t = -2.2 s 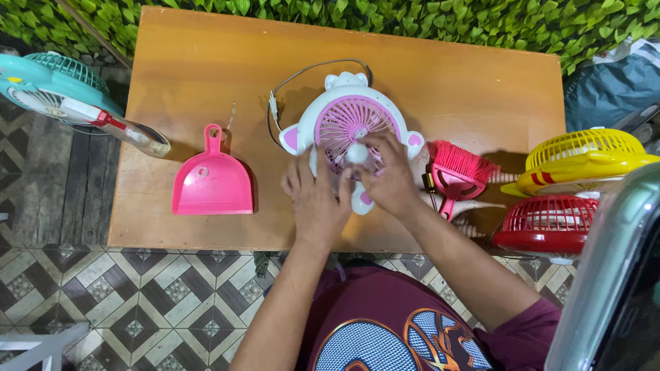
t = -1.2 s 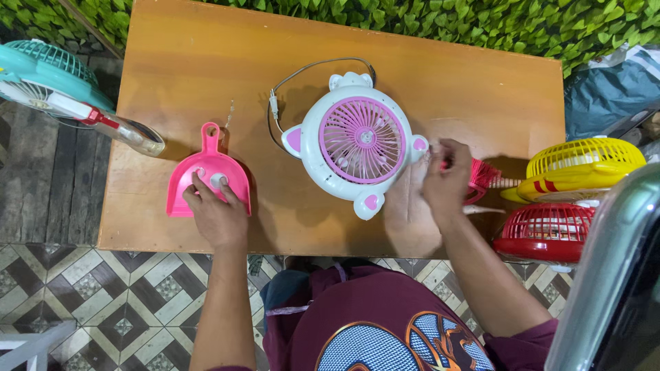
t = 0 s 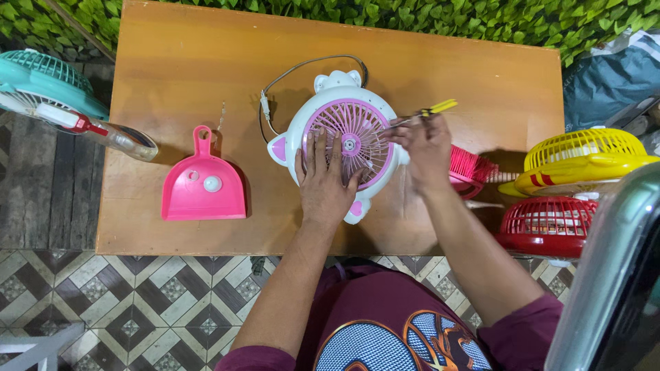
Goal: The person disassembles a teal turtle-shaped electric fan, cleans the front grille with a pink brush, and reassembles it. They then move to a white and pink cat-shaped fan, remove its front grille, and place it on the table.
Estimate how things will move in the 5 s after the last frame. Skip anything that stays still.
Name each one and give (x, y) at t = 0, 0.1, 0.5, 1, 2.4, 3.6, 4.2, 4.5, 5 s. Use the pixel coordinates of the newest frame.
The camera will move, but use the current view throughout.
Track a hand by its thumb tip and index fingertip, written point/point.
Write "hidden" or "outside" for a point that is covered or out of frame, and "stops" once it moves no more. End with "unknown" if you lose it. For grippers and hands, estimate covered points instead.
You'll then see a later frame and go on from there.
yellow and black screwdriver: (425, 113) (407, 110) (379, 112) (364, 120) (375, 118) hidden (288, 149) (298, 176) (225, 184)
small translucent plastic nut: (350, 144) (350, 144) (350, 144) (350, 144) hidden hidden (351, 137) (338, 149) (245, 170)
left hand: (362, 174)/(336, 134) (361, 174)/(335, 135) (362, 171)/(334, 133) (364, 170)/(335, 133) (380, 126)/(372, 108) (385, 115)/(367, 119) (305, 139)/(289, 151) (320, 165)/(312, 160) (244, 178)/(246, 177)
right hand: (415, 118)/(412, 117) (393, 117)/(392, 114) (369, 123)/(372, 117) (360, 135)/(364, 125) (348, 152)/(348, 127) (357, 151)/(357, 129) (356, 143)/(351, 131) (341, 158)/(340, 141) (336, 172)/(334, 151)

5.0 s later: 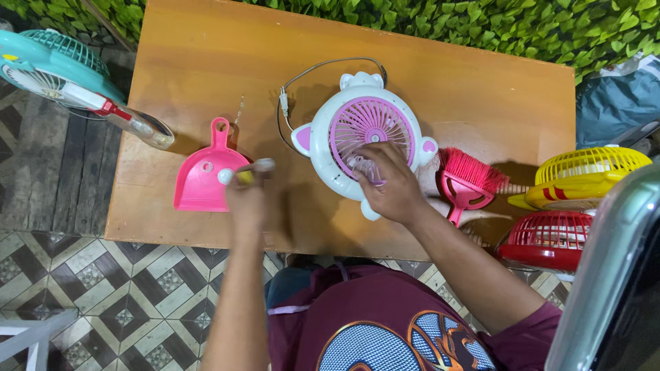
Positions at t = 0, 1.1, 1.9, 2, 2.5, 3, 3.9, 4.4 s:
white cat-shaped fan body: (365, 142) (365, 142) (361, 132) (360, 131) (356, 127) (362, 126) (379, 137) (377, 136)
round pink fan grille: (372, 140) (372, 140) (368, 131) (364, 131) (360, 124) (360, 124) (385, 133) (387, 133)
yellow and black screwdriver: (244, 177) (279, 186) (324, 161) (322, 162) (321, 164) (329, 166) (335, 154) (339, 148)
small translucent plastic nut: (264, 165) (202, 181) stops
left hand: (261, 173)/(263, 172) (287, 184)/(280, 177) (333, 156)/(320, 135) (330, 156)/(318, 135) (330, 161)/(316, 137) (341, 161)/(322, 136) (363, 169)/(333, 135) (354, 145)/(347, 139)
right hand: (356, 174)/(357, 153) (379, 156)/(380, 139) (367, 152)/(373, 129) (373, 154)/(382, 132) (383, 202)/(390, 181) (392, 201)/(398, 181) (388, 179)/(409, 128) (392, 176)/(412, 131)

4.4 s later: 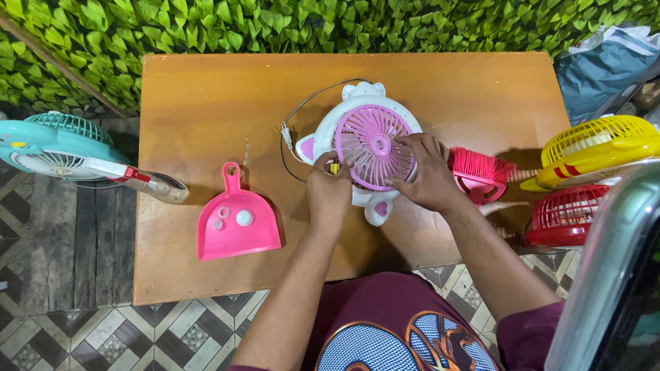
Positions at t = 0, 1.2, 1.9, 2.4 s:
white cat-shaped fan body: (368, 149) (357, 156) (355, 157) (362, 158)
round pink fan grille: (376, 146) (419, 112) stops
yellow and black screwdriver: (334, 167) (288, 235) (325, 180) (376, 153)
left hand: (348, 162)/(341, 158) (355, 230)/(343, 192) (335, 176)/(328, 174) (370, 125)/(376, 129)
right hand: (389, 184)/(401, 139) (431, 135)/(445, 138) (416, 141)/(421, 131) (380, 173)/(376, 164)

